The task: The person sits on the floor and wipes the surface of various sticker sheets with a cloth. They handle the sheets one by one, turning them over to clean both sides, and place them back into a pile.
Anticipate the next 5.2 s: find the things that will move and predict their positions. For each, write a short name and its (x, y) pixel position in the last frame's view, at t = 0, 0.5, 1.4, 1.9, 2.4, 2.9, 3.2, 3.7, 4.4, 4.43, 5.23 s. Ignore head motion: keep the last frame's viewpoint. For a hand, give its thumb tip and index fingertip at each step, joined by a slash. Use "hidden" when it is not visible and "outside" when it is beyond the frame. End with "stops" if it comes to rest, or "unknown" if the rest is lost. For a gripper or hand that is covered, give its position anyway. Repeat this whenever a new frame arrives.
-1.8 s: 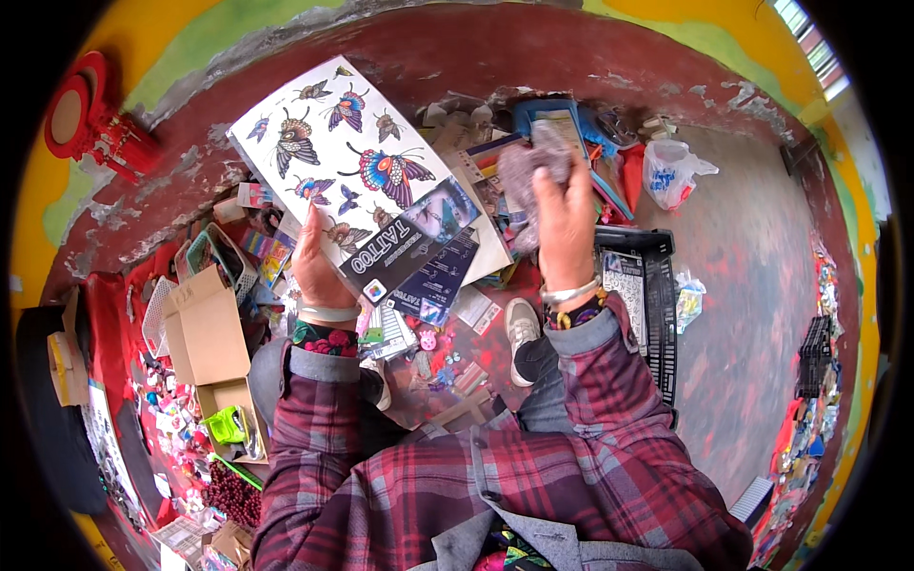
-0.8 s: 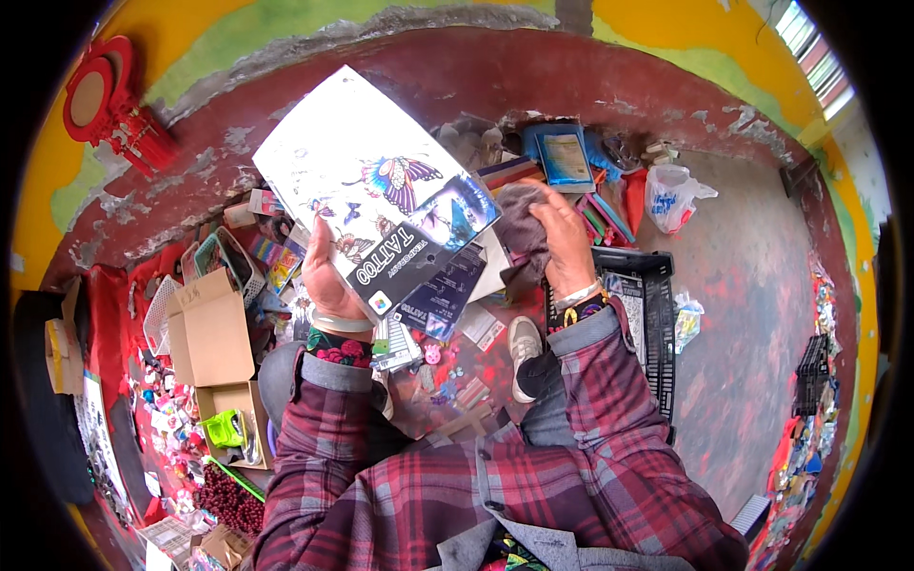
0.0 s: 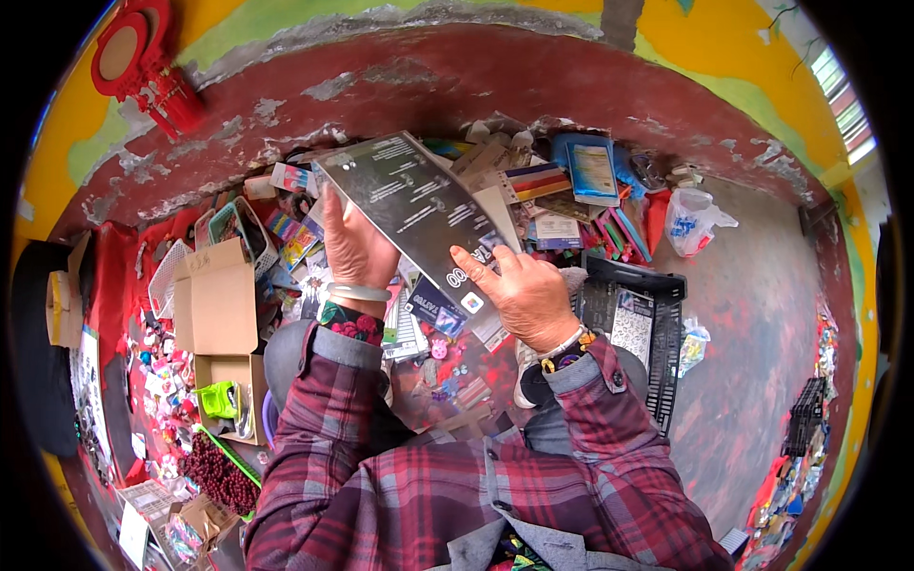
butterfly tattoo sticker sheet: (417, 217) (418, 223) (479, 285) (497, 298) (487, 306) (502, 307) (465, 257) (470, 296) (461, 257) (461, 255) (448, 202)
grey-purple wiping cloth: (568, 283) (559, 261) (490, 212) (526, 192) (541, 221) (556, 251) (593, 242) (451, 222) (518, 323) (519, 324) hidden
left hand: (330, 186)/(375, 160) (375, 202)/(394, 189) (418, 216)/(482, 209) (469, 254)/(490, 250) (489, 291)/(508, 276) (469, 281)/(481, 275) (411, 218)/(436, 208) (420, 216)/(457, 210) unknown
right hand: (493, 276)/(460, 246) (564, 244)/(556, 227) (485, 244)/(492, 203) (535, 206)/(539, 182) (502, 229)/(504, 205) (560, 196)/(560, 219) (624, 187)/(605, 206) (456, 256)/(451, 221) (505, 263)/(472, 258) (508, 253)/(474, 255) (533, 245)/(519, 215)

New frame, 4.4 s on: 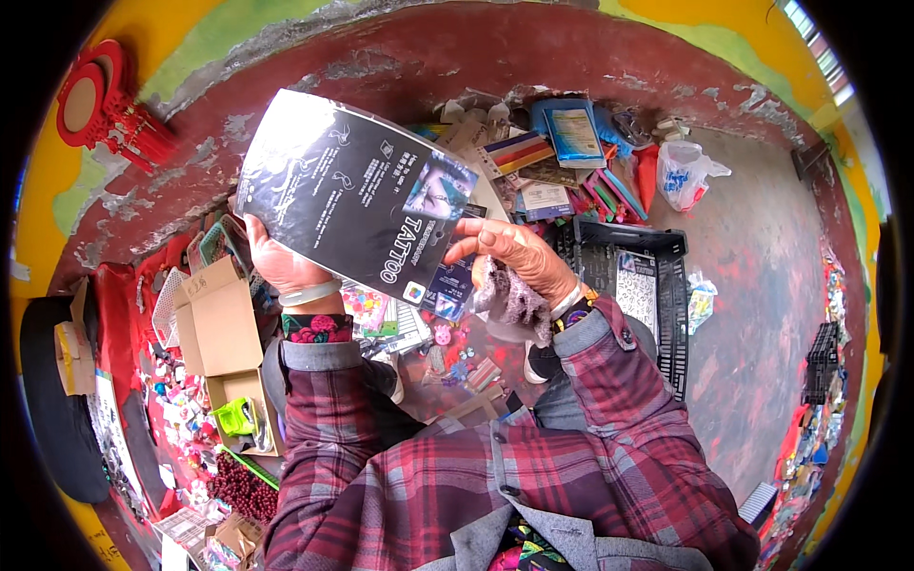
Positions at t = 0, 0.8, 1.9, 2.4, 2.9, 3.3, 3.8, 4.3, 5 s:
butterfly tattoo sticker sheet: (440, 239) (418, 188) (391, 166) (392, 166) (398, 183) (397, 181) (413, 190) (419, 172) (415, 199)
grey-purple wiping cloth: (508, 303) hidden (510, 295) (523, 286) (526, 286) (533, 286) (524, 284) (517, 280) (526, 267)
right hand: (485, 232)/(453, 238) (514, 219)/(493, 190) (479, 230)/(478, 248) (497, 227)/(504, 239) (495, 235)/(497, 250) (500, 237)/(503, 248) (499, 238)/(486, 235) (501, 232)/(499, 242) (533, 212)/(512, 188)

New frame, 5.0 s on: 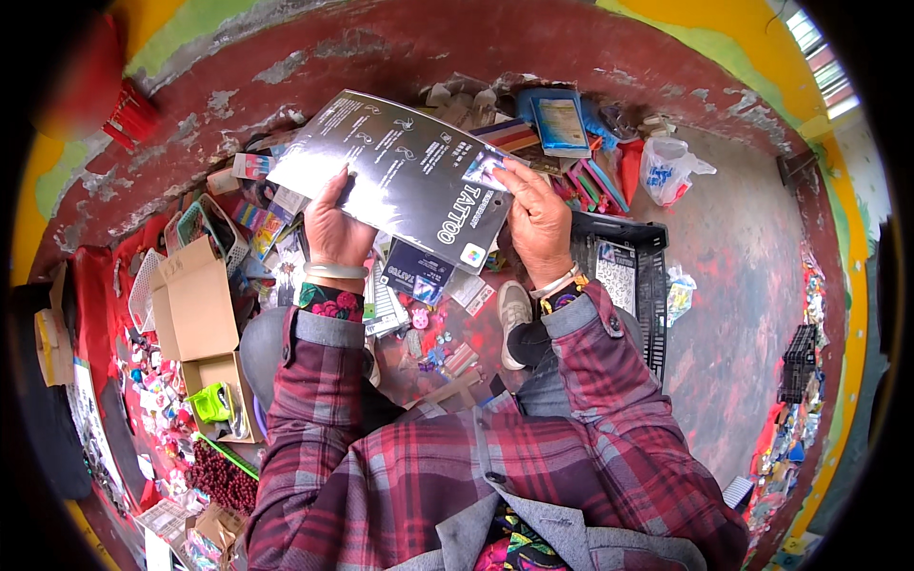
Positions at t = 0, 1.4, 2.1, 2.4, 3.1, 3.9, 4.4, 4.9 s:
butterfly tattoo sticker sheet: (400, 177) (461, 238) (454, 225) (444, 202) (461, 229) (461, 262) (450, 282) (446, 277)
grey-purple wiping cloth: (510, 250) hidden (479, 276) (479, 272) (483, 272) (485, 259) (495, 257) (506, 252)
left hand: (343, 171)/(351, 156) (460, 224)/(468, 194) (445, 243)/(441, 190) (447, 240)/(442, 191) (453, 242)/(444, 187) (469, 230)/(476, 200) (465, 243)/(482, 219) (453, 228)/(464, 217)
right hand: (518, 195)/(499, 170) (468, 210)/(474, 186) (462, 220)/(460, 206) (467, 217)/(472, 226) (468, 210)/(467, 207) (474, 211)/(479, 205) (487, 221)/(491, 217) (482, 206)/(483, 206)

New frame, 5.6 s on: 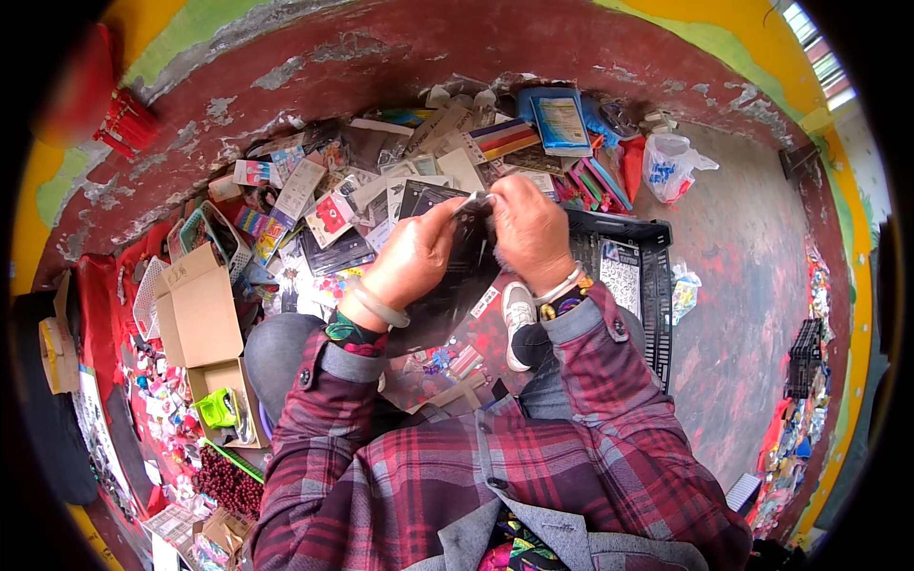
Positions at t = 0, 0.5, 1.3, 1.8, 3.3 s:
left hand: (455, 225)/(465, 202) (469, 234)/(479, 213) (450, 233)/(460, 207) (441, 212)/(448, 205) (435, 210)/(438, 208)
right hand: (494, 200)/(498, 196) (480, 226)/(480, 222) (483, 216)/(487, 212) (488, 214)/(498, 201) (501, 208)/(502, 203)

